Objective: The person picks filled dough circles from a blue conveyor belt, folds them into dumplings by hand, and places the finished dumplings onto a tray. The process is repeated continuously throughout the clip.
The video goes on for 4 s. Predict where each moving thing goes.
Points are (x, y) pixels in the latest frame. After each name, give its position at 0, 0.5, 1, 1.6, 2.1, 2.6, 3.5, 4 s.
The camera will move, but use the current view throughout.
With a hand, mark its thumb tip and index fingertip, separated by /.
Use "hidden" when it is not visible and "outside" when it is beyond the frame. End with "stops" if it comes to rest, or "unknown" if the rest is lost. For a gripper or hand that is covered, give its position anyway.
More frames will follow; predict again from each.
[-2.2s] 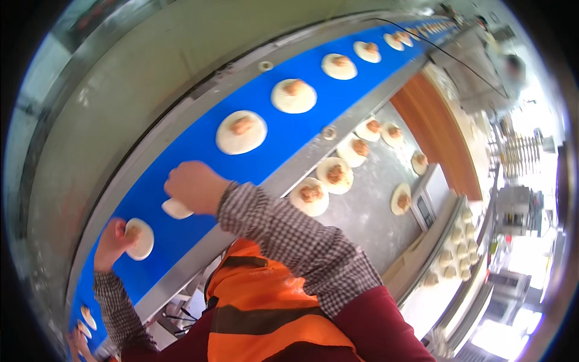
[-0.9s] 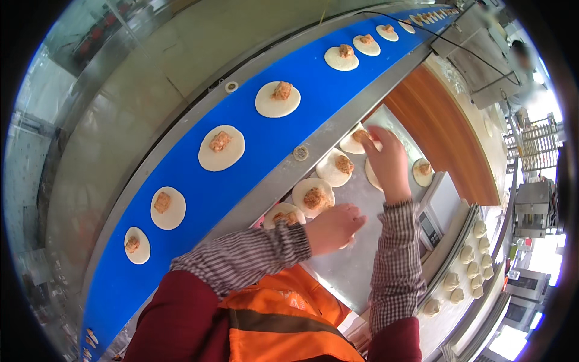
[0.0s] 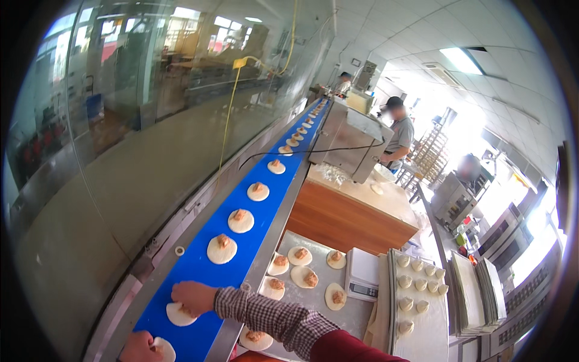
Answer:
filled dough circle: (182, 312) (203, 327) (296, 240) (291, 241) stops
filled dough circle: (161, 350) outside (256, 329) (325, 283) (321, 265) stops
filled dough circle: (276, 167) (276, 167) (276, 167) (276, 167) (276, 167) (217, 259) (286, 297) (300, 301)
filled dough circle: (258, 191) (258, 191) (258, 191) (258, 191) (258, 191) (179, 313) outside (318, 347)
left hand: (161, 355)/(148, 343) outside (251, 322)/(247, 310) (332, 276)/(331, 269) (314, 272)/(313, 265) (178, 317)/(169, 309) outside/(192, 355) (306, 356)/(310, 347)
right hand: (189, 314)/(179, 303) (211, 333)/(202, 316) (295, 240)/(291, 233) (334, 238)/(333, 235) (308, 240)/(307, 235) (220, 261)/(217, 245) (286, 297)/(287, 285) (332, 312)/(337, 300)

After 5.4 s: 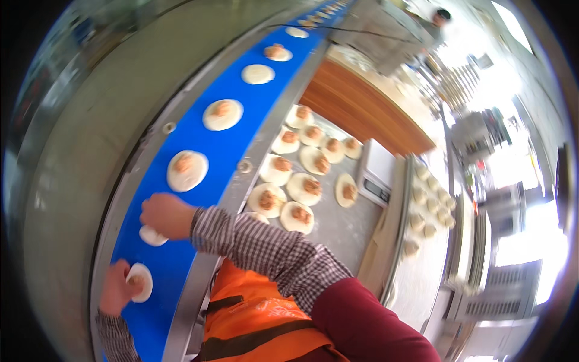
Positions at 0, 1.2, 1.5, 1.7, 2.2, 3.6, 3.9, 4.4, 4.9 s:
filled dough circle: (154, 233) (330, 218) stops
filled dough circle: (138, 282) (318, 250) stops
filled dough circle: (223, 114) (223, 114) (223, 114) (154, 249) (134, 283) (185, 209) (222, 210) (265, 215) (362, 226)
filled dough circle: hidden (292, 34) (292, 34) (292, 34) (292, 34) (243, 84) (300, 100) (380, 165) (382, 157)
left hand: (140, 286)/(128, 276) (309, 245)/(310, 230) (145, 230)/(133, 219) (152, 246)/(138, 239) (147, 305)/(134, 298) (155, 224)/(170, 212) (198, 216)/(206, 199) (254, 209)/(257, 198) (369, 220)/(370, 217)
right hand: (160, 228)/(153, 222) (338, 201)/(338, 189) (242, 117)/(243, 105) (236, 116)/(232, 101) (236, 86)/(234, 76) (241, 86)/(247, 77) (308, 92)/(302, 93) (382, 158)/(390, 157) (372, 205)/(371, 210)

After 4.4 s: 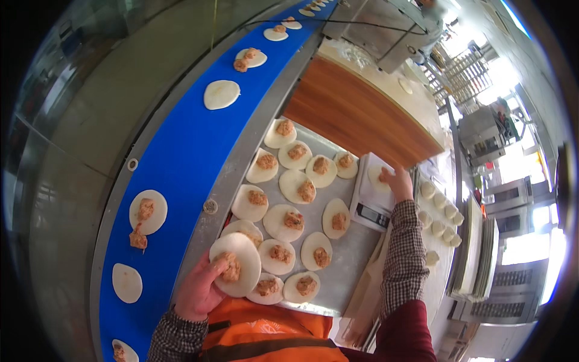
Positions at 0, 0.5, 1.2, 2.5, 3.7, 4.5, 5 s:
filled dough circle: (235, 264) (355, 253) (339, 284) stops
filled dough circle: (291, 24) (291, 24) (291, 24) (215, 102) (356, 246) stops
filled dough circle: (276, 33) (276, 33) (276, 33) (181, 145) (329, 312) (341, 266) (315, 218)
left hand: (221, 260)/(227, 243) (364, 247)/(365, 242) (202, 118)/(200, 108) (186, 153)/(180, 139) (324, 306)/(326, 296) (337, 267)/(338, 253) (318, 205)/(310, 203)
right hand: (383, 170)/(392, 167) (369, 230)/(368, 233) (335, 157)/(333, 150) (207, 110)/(211, 92) (342, 307)/(333, 299) (352, 259)/(348, 253) (324, 224)/(325, 214)

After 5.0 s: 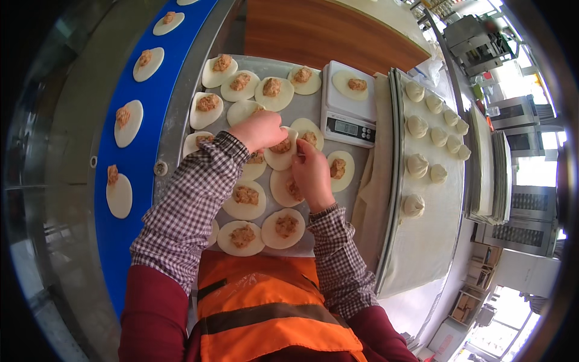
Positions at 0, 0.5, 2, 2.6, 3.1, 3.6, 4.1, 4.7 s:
filled dough circle: (168, 23) (168, 23) (279, 91) (343, 111) stops
filled dough circle: (148, 63) (135, 106) (153, 227) (274, 218) (291, 247) (281, 265) (274, 258) (272, 253)
left hand: (281, 133)/(274, 134) (125, 95)/(118, 94) (122, 214)/(144, 205) (269, 211)/(269, 194) (294, 247)/(291, 224) (284, 265)/(291, 246) (280, 250)/(284, 236) (277, 252)/(280, 236)
right hand: (295, 154)/(295, 143) (243, 101)/(240, 91) (263, 96)/(261, 74) (336, 164)/(334, 160) (310, 240)/(311, 235) (300, 253)/(299, 247) (292, 255)/(296, 251) (287, 258)/(291, 251)

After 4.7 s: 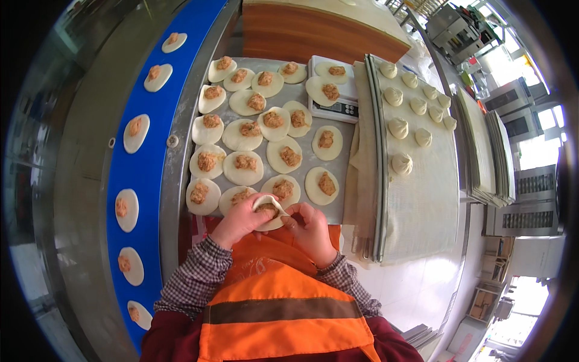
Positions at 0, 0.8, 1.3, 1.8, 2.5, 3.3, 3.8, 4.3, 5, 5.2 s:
filled dough circle: (268, 212) (273, 215) (272, 211) (272, 221) (269, 210) (268, 216) (270, 217) (272, 219) (281, 219) (298, 212)
left hand: (274, 212)/(277, 200) (273, 218)/(276, 204) (275, 209)/(281, 202) (275, 217)/(283, 210) (263, 192)/(274, 198) (273, 195)/(278, 205) (280, 205)/(285, 206) (277, 199)/(286, 205) (282, 180)/(302, 204) (299, 178)/(313, 199)
right hand: (283, 218)/(286, 211) (285, 217)/(290, 214) (288, 216)/(291, 213) (283, 222)/(287, 216) (284, 217)/(290, 213) (283, 222)/(286, 213) (285, 224)/(289, 216) (287, 225)/(291, 217) (292, 236)/(295, 222) (303, 230)/(311, 218)

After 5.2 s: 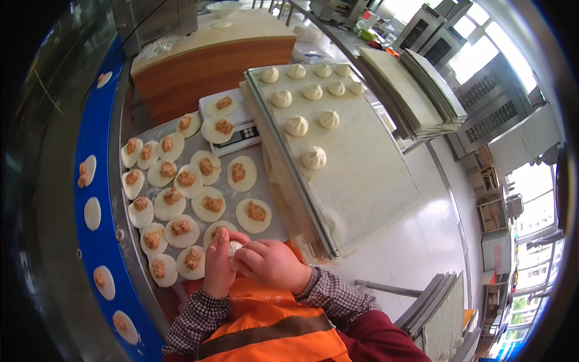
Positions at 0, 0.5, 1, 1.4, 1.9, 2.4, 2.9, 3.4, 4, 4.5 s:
filled dough circle: (234, 252) (339, 145) (356, 117) (347, 110) stops
dough circle: (92, 214) (92, 214) (92, 214) (92, 214) (92, 214) (92, 214) (92, 214) outside (153, 309) (223, 247)
left hand: (214, 226)/(238, 236) (262, 141)/(287, 141) (135, 239)/(151, 241) (93, 273)/(95, 278) (129, 316)/(117, 315) (147, 346)/(140, 350) outside outside (138, 328)/(127, 312) (212, 251)/(207, 233)
right hand: (239, 268)/(237, 256) (333, 160)/(338, 131) (357, 118)/(359, 104) (371, 108)/(370, 97) (265, 116)/(255, 107) (215, 152)/(206, 145) (190, 171)/(179, 168) (192, 177)/(179, 173) (170, 250)/(160, 240) (225, 241)/(227, 235)

